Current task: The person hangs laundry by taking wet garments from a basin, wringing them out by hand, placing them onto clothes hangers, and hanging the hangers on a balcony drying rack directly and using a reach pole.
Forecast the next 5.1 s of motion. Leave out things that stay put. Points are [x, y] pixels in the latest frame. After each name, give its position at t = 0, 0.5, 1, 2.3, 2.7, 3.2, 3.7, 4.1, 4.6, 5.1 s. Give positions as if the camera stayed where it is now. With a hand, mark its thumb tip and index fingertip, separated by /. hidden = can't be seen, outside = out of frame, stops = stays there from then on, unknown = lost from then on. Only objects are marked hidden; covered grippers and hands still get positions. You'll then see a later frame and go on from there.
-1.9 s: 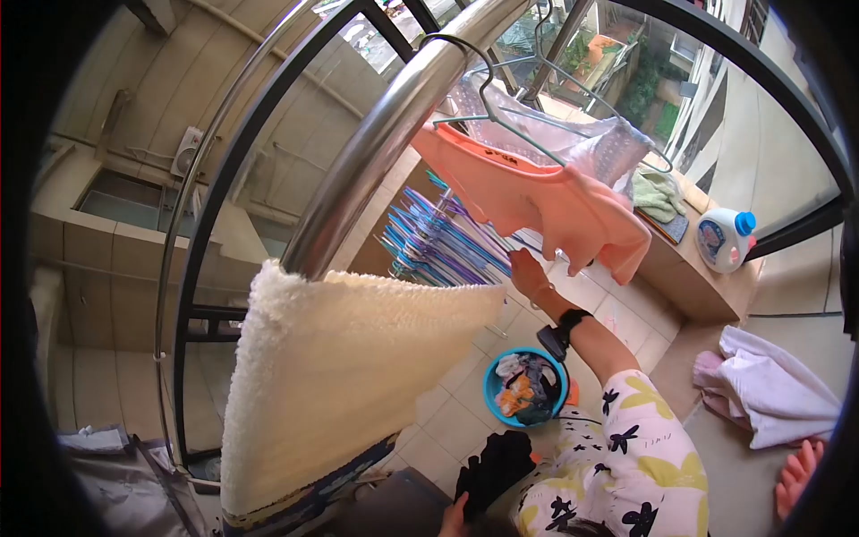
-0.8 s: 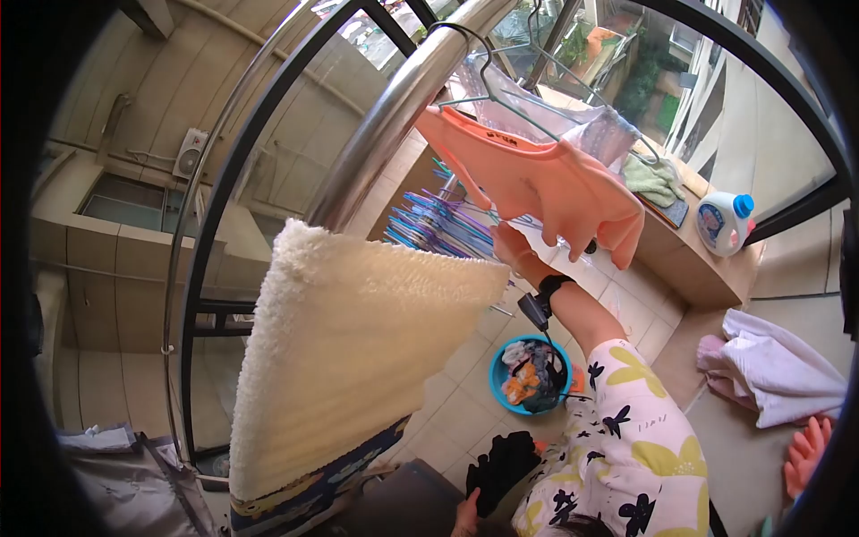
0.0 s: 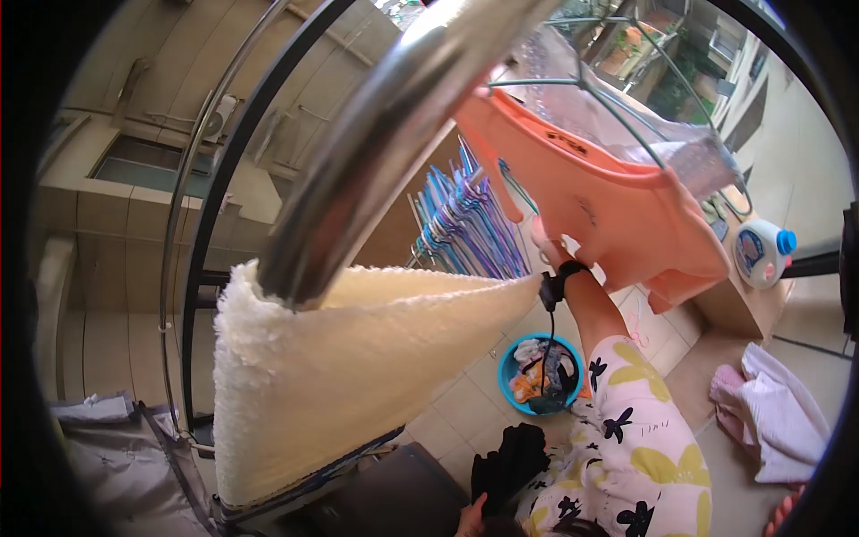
black T-shirt: [510, 465] [514, 469] [514, 473] [499, 484] [495, 494] [468, 497] outside outside outside outside
green wire hanger: [518, 191] [510, 204] [522, 215] [582, 284] [663, 343] [658, 412] outside outside outside outside
left hand: [478, 487]/[477, 496] [485, 488]/[486, 497] [489, 493]/[492, 501] [476, 504]/[482, 503] [475, 503]/[483, 501] [442, 501]/[450, 490] outside/[407, 534] outside outside/[303, 534] outside/[363, 536]
right hand: [525, 224]/[530, 224] [522, 236]/[523, 233] [531, 249]/[533, 254] [621, 332]/[621, 331] [676, 390]/[677, 388] [654, 455]/[651, 453] outside outside outside outside

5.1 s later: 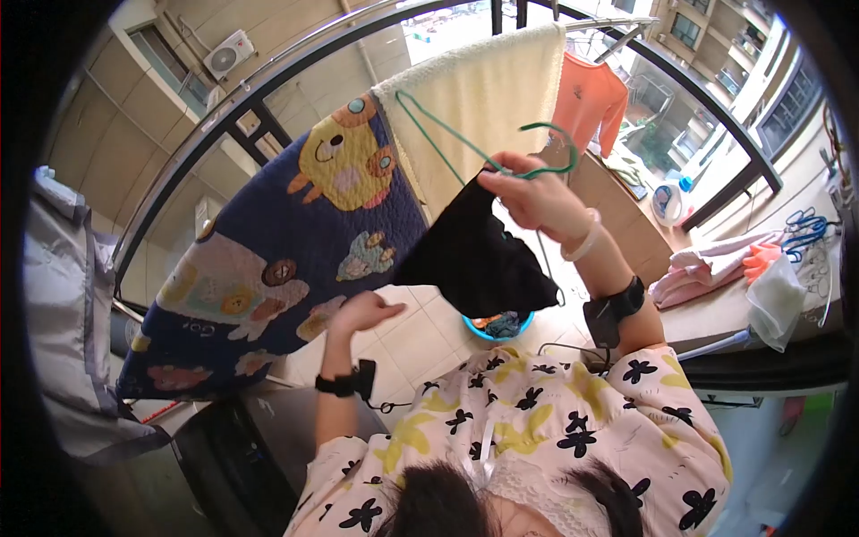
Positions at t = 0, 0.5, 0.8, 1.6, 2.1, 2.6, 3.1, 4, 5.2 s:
black T-shirt: [476, 255] [486, 234] [477, 226] [413, 266] [486, 242] [517, 225] [504, 216] [529, 244] [494, 275]
green wire hanger: [490, 168] [572, 150] [530, 216] [536, 179] [501, 204] [527, 102] [537, 131] [621, 174] [521, 242]
left hand: [402, 300]/[391, 310] [451, 202]/[461, 192] [451, 179]/[466, 171] [408, 214]/[415, 216] [431, 221]/[424, 179] [442, 206]/[435, 186] [516, 252]/[503, 228] [434, 248]/[431, 251] [501, 227]/[498, 211]
right hand: [486, 176]/[487, 180] [561, 180]/[559, 181] [514, 231]/[516, 203] [541, 198]/[548, 194] [520, 219]/[526, 205] [552, 108]/[546, 92] [536, 128]/[514, 96] [629, 157]/[618, 124] [516, 249]/[502, 240]

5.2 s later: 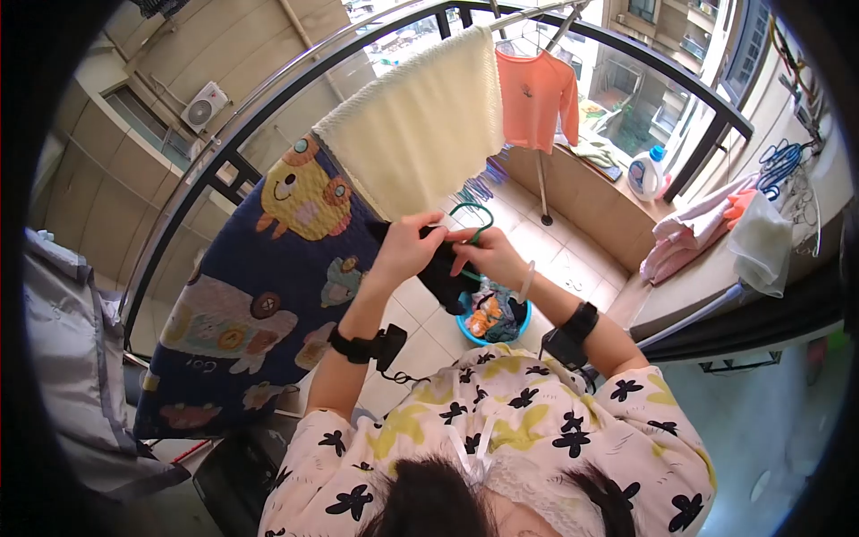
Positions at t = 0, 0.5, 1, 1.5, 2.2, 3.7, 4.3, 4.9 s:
black T-shirt: [443, 275] [453, 195] [438, 215] [496, 247] [594, 242] [564, 50] hidden hidden
green wire hanger: [463, 239] [511, 150] [435, 98] [443, 136] [472, 144] [453, 25] hidden hidden
gray forked reach pole: [685, 320] [685, 320] [685, 320] [685, 320] [685, 320] [563, 203] [149, 95] hidden
left hand: [441, 228]/[438, 215] [412, 175]/[387, 189] [335, 162]/[320, 176] [364, 191]/[346, 201] [410, 201]/[390, 205] [367, 96]/[343, 120] [151, 209]/[101, 196] [184, 394]/[184, 377]
right hand: [459, 247]/[446, 241] [549, 213]/[560, 199] [534, 194]/[516, 178] [469, 140]/[464, 143] [492, 135]/[503, 141] [560, 274]/[558, 282] [269, 161]/[270, 175] unknown

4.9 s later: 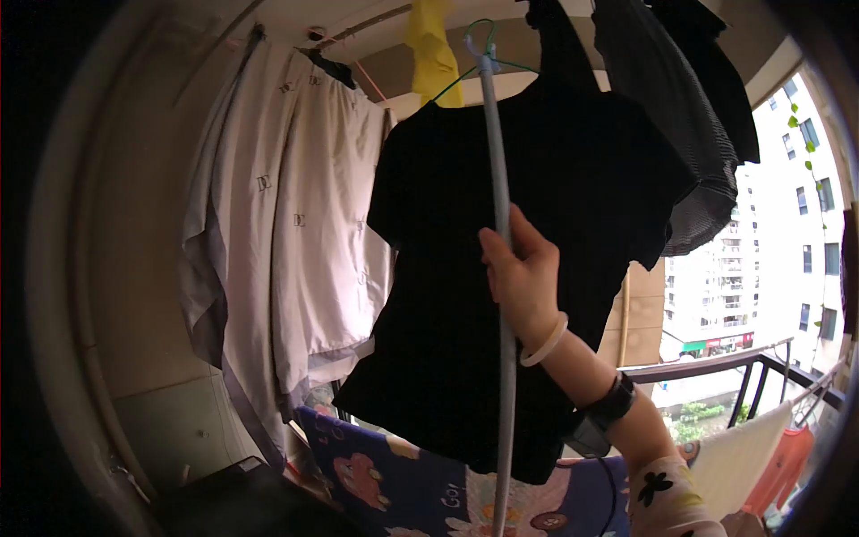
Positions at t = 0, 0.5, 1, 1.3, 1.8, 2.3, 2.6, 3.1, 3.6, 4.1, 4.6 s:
black T-shirt: [497, 268] [461, 293] [467, 137] [467, 97] [484, 53] [471, 68] [463, 68] stops
green wire hanger: [485, 71] [449, 104] [454, 54] [457, 31] [460, 0] hidden hidden hidden hidden hidden hidden
gray forked reach pole: [506, 295] [326, 274] [497, 265] [501, 275] [490, 175] [482, 181] [482, 204] [453, 199] [472, 245] [574, 302] [512, 389]
yellow shirt: [434, 54] [434, 54] [434, 54] [434, 54] [434, 54] [434, 54] [434, 54] [427, 85] [362, 103] stops
left hand: [494, 519]/[488, 505] [411, 487]/[411, 480] [511, 476]/[507, 477] [524, 337]/[523, 374] [514, 273]/[500, 261] [486, 353]/[481, 341] [474, 378]/[469, 365] [463, 388]/[457, 379] [447, 420]/[443, 411] [443, 470]/[442, 465] [493, 484]/[489, 466]
right hand: [490, 235]/[498, 207] [448, 288]/[468, 249] [499, 366]/[511, 319] [510, 411]/[520, 385] [544, 257]/[535, 265] [532, 268]/[525, 279] [524, 305]/[519, 298] [494, 270]/[487, 269] [508, 328]/[497, 324] [529, 506]/[529, 494] [491, 533]/[490, 536]

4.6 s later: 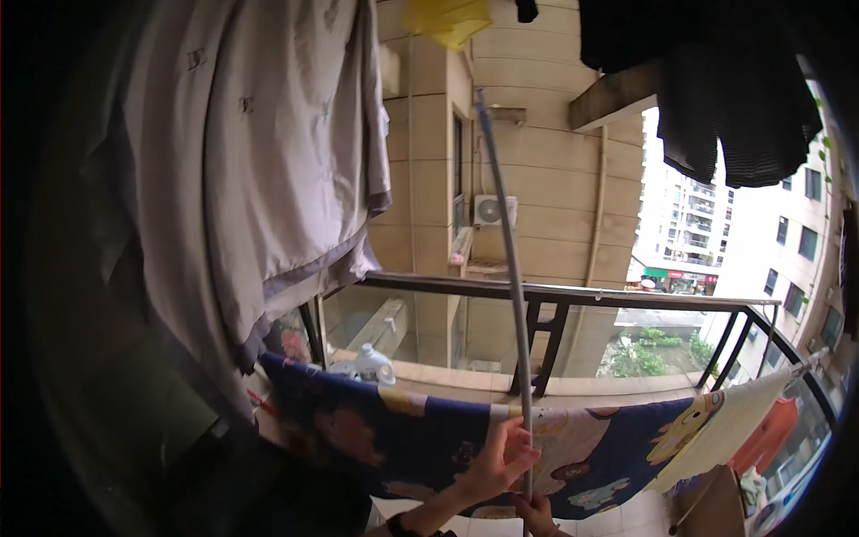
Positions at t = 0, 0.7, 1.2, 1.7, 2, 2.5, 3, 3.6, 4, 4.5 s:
gray forked reach pole: [518, 309] [691, 372] hidden hidden hidden hidden hidden hidden hidden hidden
left hand: [538, 457]/[525, 427] [612, 530]/[612, 520] outside outside outside outside outside outside outside outside
right hand: [516, 497]/[513, 499] outside/[606, 524] unknown

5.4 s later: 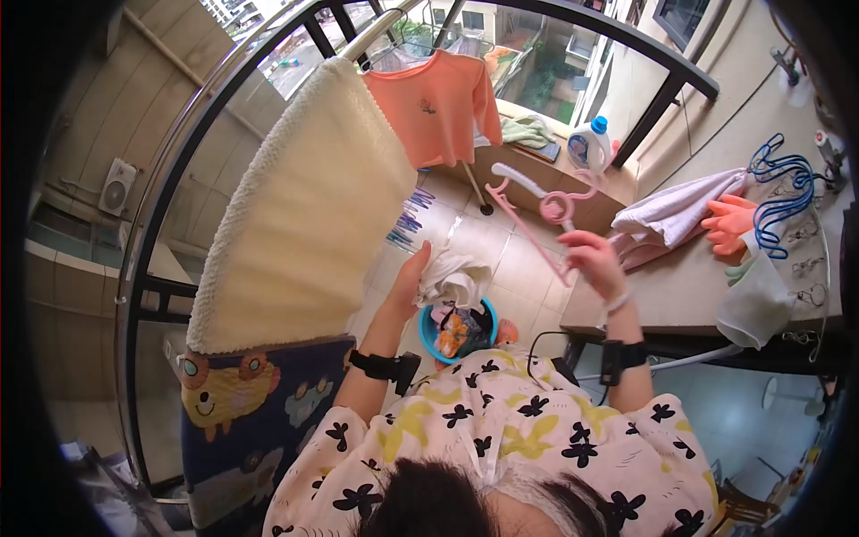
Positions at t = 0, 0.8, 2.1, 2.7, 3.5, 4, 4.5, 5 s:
pink and white hanger: [544, 215] [474, 174] [418, 248] [468, 186] [401, 34] outside outside outside
small white garment: [454, 279] [486, 240] [413, 273] [436, 251] [380, 355] [374, 362] [409, 313] [426, 269]
left hand: [426, 243]/[453, 252] [470, 266]/[467, 237] [419, 273]/[412, 262] [398, 240]/[400, 247] [372, 341]/[376, 336] [368, 352]/[366, 344] [388, 312]/[385, 307] [405, 278]/[401, 275]
right hand: [573, 249]/[561, 239] [502, 200]/[495, 208] [426, 276]/[426, 268] [476, 232]/[482, 232] [424, 59]/[416, 30] [498, 3]/outside outside [452, 11]/[448, 1]

